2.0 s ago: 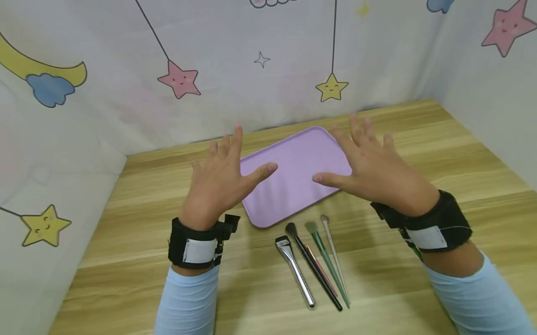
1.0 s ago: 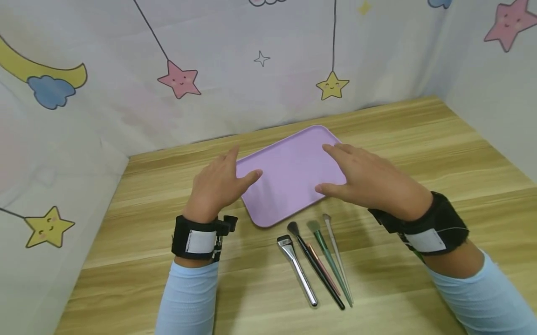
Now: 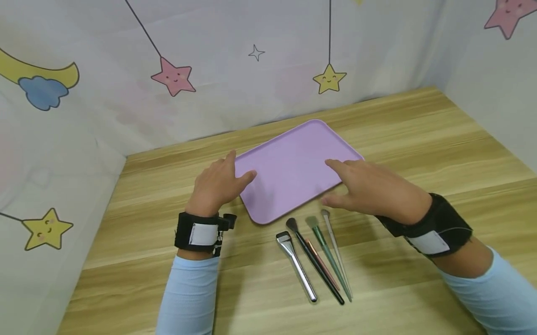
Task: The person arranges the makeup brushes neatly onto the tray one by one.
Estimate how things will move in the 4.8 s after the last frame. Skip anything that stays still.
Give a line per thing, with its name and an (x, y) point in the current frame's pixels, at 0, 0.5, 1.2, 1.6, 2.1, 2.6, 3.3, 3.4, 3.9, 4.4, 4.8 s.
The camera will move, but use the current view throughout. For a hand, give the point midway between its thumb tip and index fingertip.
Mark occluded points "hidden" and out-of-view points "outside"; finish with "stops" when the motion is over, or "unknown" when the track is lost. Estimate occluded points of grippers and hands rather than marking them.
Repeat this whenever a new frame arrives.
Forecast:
thin white makeup brush: (337, 252) (337, 252) (337, 252) (337, 252) (337, 252) (337, 252) (336, 252) (337, 253) (341, 243) (340, 216) (344, 201)
left hand: (240, 163) (239, 173) (236, 191) (233, 196) (234, 195) (232, 193) (233, 191) (233, 189) (234, 183) stops
right hand: (320, 182) (321, 193) (322, 199) (321, 207) (322, 217) (327, 224) (329, 233) (329, 234) (331, 232) (333, 208) (329, 193)

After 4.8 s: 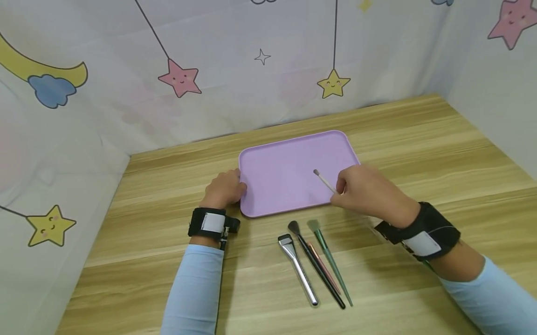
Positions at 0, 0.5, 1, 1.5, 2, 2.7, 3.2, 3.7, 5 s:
thin white makeup brush: (347, 205) (348, 192) (347, 187) (347, 178) (348, 173) (349, 168) stops
right hand: (332, 197) (335, 183) (336, 178) (335, 171) (337, 165) (339, 161) (338, 160) (341, 160) (344, 167)

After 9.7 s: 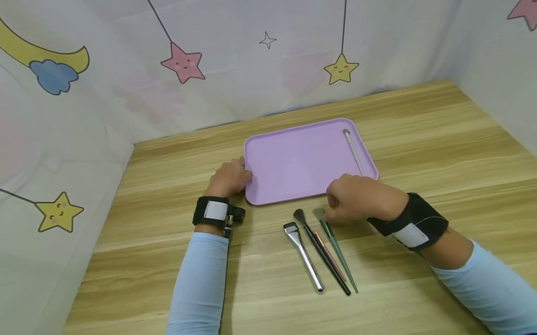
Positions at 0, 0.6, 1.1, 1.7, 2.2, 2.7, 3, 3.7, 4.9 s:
green makeup brush: (337, 248) (337, 248) (337, 247) (345, 234) (342, 218) (337, 204) (334, 199) (331, 187) (336, 181)
right hand: (324, 214) (327, 226) (329, 232) (335, 225) (332, 216) (326, 204) (320, 194) (324, 185) (330, 177)

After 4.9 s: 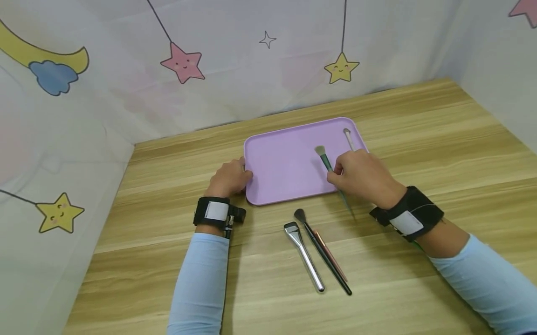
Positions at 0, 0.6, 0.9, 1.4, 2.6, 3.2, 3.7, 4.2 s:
green makeup brush: (336, 181) (338, 177) (339, 175) (340, 175) (339, 169) (336, 165) stops
right hand: (330, 176) (331, 173) (332, 172) (334, 171) (333, 166) stops

